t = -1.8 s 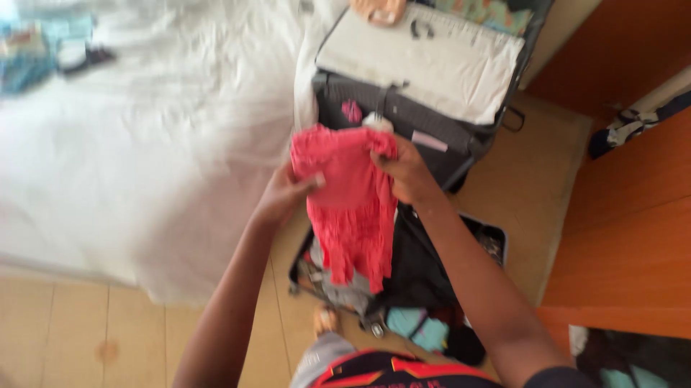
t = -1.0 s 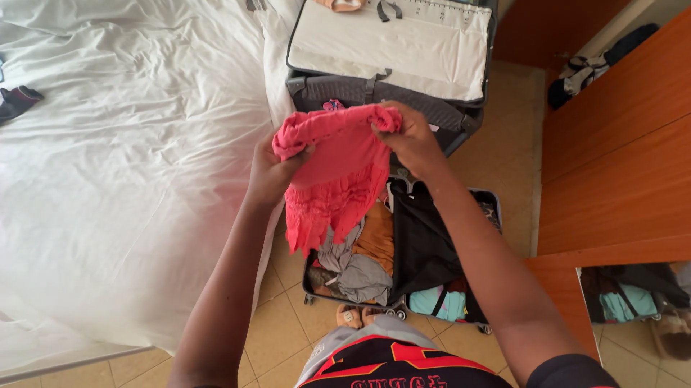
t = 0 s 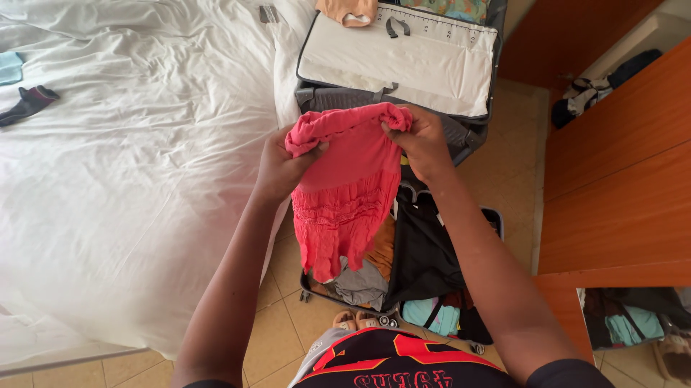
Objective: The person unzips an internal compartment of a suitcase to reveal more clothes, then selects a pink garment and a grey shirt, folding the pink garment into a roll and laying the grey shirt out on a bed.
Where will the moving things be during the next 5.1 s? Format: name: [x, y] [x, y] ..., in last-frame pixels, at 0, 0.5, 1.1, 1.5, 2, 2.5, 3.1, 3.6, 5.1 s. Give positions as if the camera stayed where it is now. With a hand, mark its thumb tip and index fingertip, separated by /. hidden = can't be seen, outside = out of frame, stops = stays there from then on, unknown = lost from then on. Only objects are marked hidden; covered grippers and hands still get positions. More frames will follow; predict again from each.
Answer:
pink garment: [347, 178] [364, 185] [365, 210] [352, 191] [359, 207] [367, 211] [344, 219] [361, 214] [352, 217]
left hand: [326, 146]/[325, 132] [372, 182]/[374, 166] [392, 145]/[381, 118] [370, 99]/[349, 102] [357, 196]/[370, 141] [353, 171]/[353, 152] [332, 153]/[337, 157] [352, 197]/[347, 152] [330, 196]/[347, 195]
right hand: [384, 127]/[382, 117] [419, 111]/[410, 102] [414, 106]/[383, 117] [350, 216]/[355, 176] [365, 206]/[364, 168] [375, 217]/[369, 158] [363, 221]/[365, 173] [362, 194]/[378, 148] [354, 242]/[391, 188]

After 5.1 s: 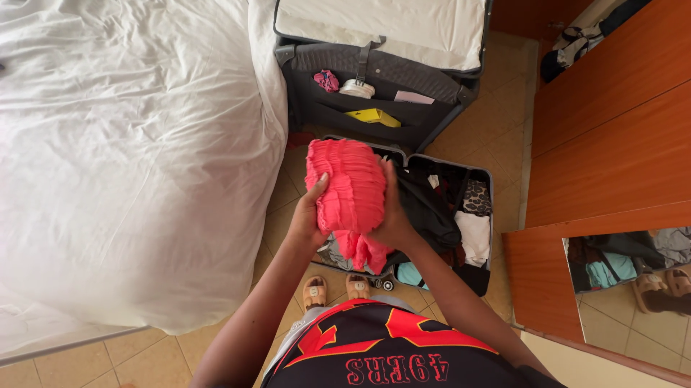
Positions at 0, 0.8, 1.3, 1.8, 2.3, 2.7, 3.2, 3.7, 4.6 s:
pink garment: [349, 196] [356, 193] [368, 194] [355, 187] [359, 188] [368, 195] [367, 188] [355, 197] [355, 193]
left hand: [324, 175]/[341, 172] [332, 189]/[352, 184] [353, 201]/[331, 197] [363, 194]/[342, 170] [340, 197]/[356, 178] [352, 210]/[337, 194] [358, 197]/[343, 175] [341, 215]/[351, 189] [346, 210]/[327, 181]
right hand: [352, 223]/[389, 164] [365, 224]/[358, 197] [378, 227]/[372, 191] [345, 239]/[368, 168] [418, 214]/[389, 166] [431, 191]/[386, 172] [390, 210]/[366, 168] [402, 178]/[378, 156] [374, 199]/[369, 178]

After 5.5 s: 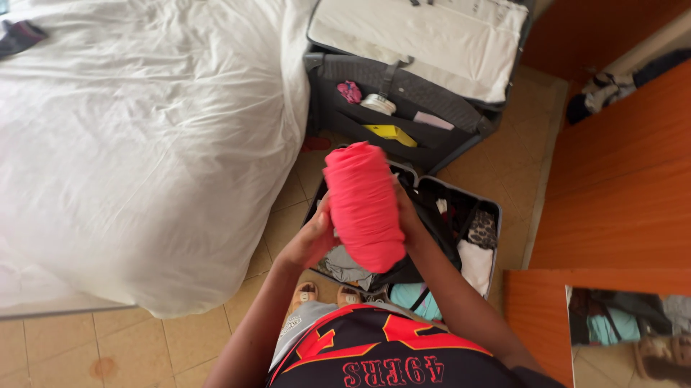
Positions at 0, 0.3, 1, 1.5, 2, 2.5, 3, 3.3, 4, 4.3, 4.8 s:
pink garment: [364, 207] [355, 208] [251, 175] [150, 90] [142, 73] [142, 74] [156, 101] stops
light grey collared shirt: hidden hidden hidden [344, 196] [344, 196] [344, 196] [344, 196] [344, 196] [344, 196] [350, 202] [359, 224]
left hand: [320, 219]/[342, 188] [302, 195]/[323, 193] [215, 166]/[231, 158] [121, 86]/[130, 82] [120, 60]/[120, 67] [132, 65]/[93, 61] [173, 98]/[144, 89] [292, 200]/[289, 186] [340, 236]/[341, 235] [336, 216]/[342, 215] [328, 241]/[329, 248]
right hand: [380, 186]/[363, 168] [355, 211]/[337, 196] [239, 175]/[239, 173] [257, 159]/[261, 163] [282, 183]/[283, 186] [286, 205]/[288, 208] [305, 237]/[306, 238] [329, 254]/[328, 253] [364, 273]/[363, 273] [358, 263]/[358, 263] [387, 213]/[374, 211]

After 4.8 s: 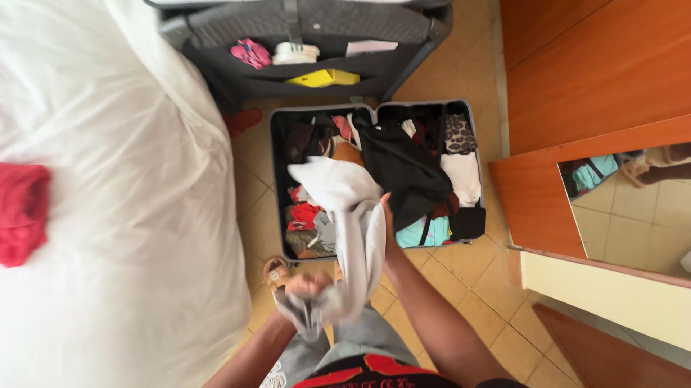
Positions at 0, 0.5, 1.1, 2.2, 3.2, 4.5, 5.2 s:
light grey collared shirt: [345, 232] [344, 232] [323, 221] [269, 266] [286, 251] [289, 302] [314, 246]
left hand: [322, 279]/[327, 286] [291, 245]/[273, 211] [283, 236]/[254, 202] [289, 235]/[302, 270] [4, 189]/[20, 187] [215, 251]/[242, 220] [307, 375]/[248, 361]
right hand: [371, 202]/[354, 206] [339, 253]/[334, 237] [403, 216]/[372, 190] [301, 273]/[323, 236] [412, 239]/[417, 213] [298, 330]/[316, 243] [347, 313]/[335, 276]

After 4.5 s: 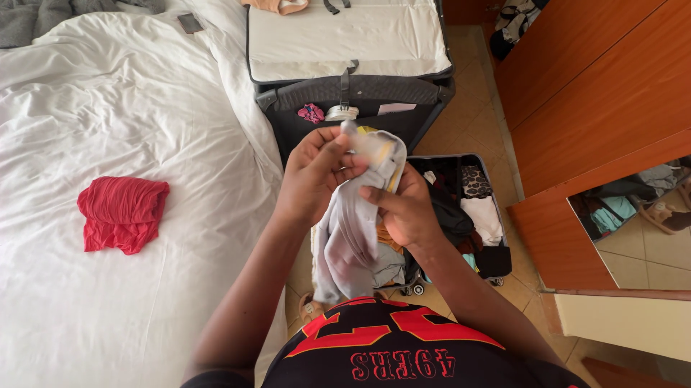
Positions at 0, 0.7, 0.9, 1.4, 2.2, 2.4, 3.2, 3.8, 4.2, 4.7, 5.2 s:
light grey collared shirt: [354, 216] [368, 171] [374, 171] [350, 208] [365, 169] [366, 170] [362, 195] [357, 213] [349, 224] [349, 231] [358, 231]
left hand: [336, 140]/[342, 135] [375, 201]/[351, 184] [360, 195]/[358, 185] [340, 181]/[336, 183] [216, 133]/[216, 151] [223, 126]/[225, 141] [350, 172]/[345, 174] [351, 184]/[356, 181] [331, 172]/[341, 171] [353, 187]/[356, 176] [358, 192]/[353, 189]
right hand: [367, 193]/[372, 158] [391, 184]/[383, 167] [405, 171]/[397, 163] [401, 198]/[403, 199] [502, 108]/[496, 129] [502, 109]/[484, 119] [389, 174]/[404, 173] [386, 171]/[376, 167] [378, 189]/[380, 178] [360, 204]/[371, 187] [368, 213]/[389, 196]

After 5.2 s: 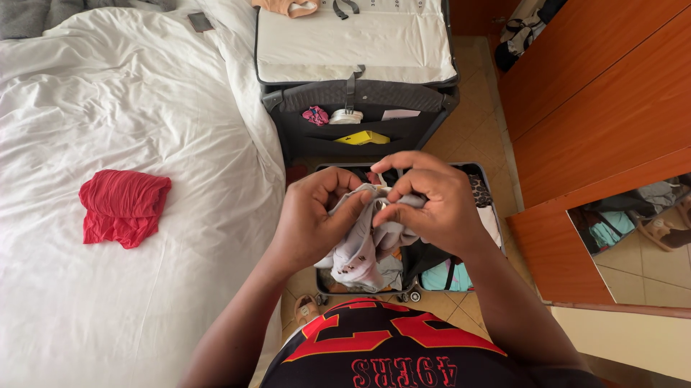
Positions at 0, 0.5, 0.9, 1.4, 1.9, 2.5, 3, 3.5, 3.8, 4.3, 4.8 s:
light grey collared shirt: [364, 235] [359, 250] [361, 232] [360, 226] [362, 257] [372, 249] [368, 248] [366, 248] [372, 245] [367, 242] [367, 250]
left hand: [366, 196]/[361, 193] [375, 230]/[380, 216] [366, 240]/[383, 229] [379, 252]/[384, 226] [366, 244]/[367, 226] [360, 223]/[354, 216] [361, 224]/[362, 217] [372, 234]/[370, 223] [379, 237]/[368, 228] [370, 226]/[369, 217] [365, 224]/[360, 215]
right hand: [375, 218]/[397, 202] [381, 246]/[399, 222] [383, 255]/[404, 232] [385, 249]/[404, 234] [380, 240]/[389, 235] [386, 234]/[389, 225] [390, 231]/[395, 223] stops

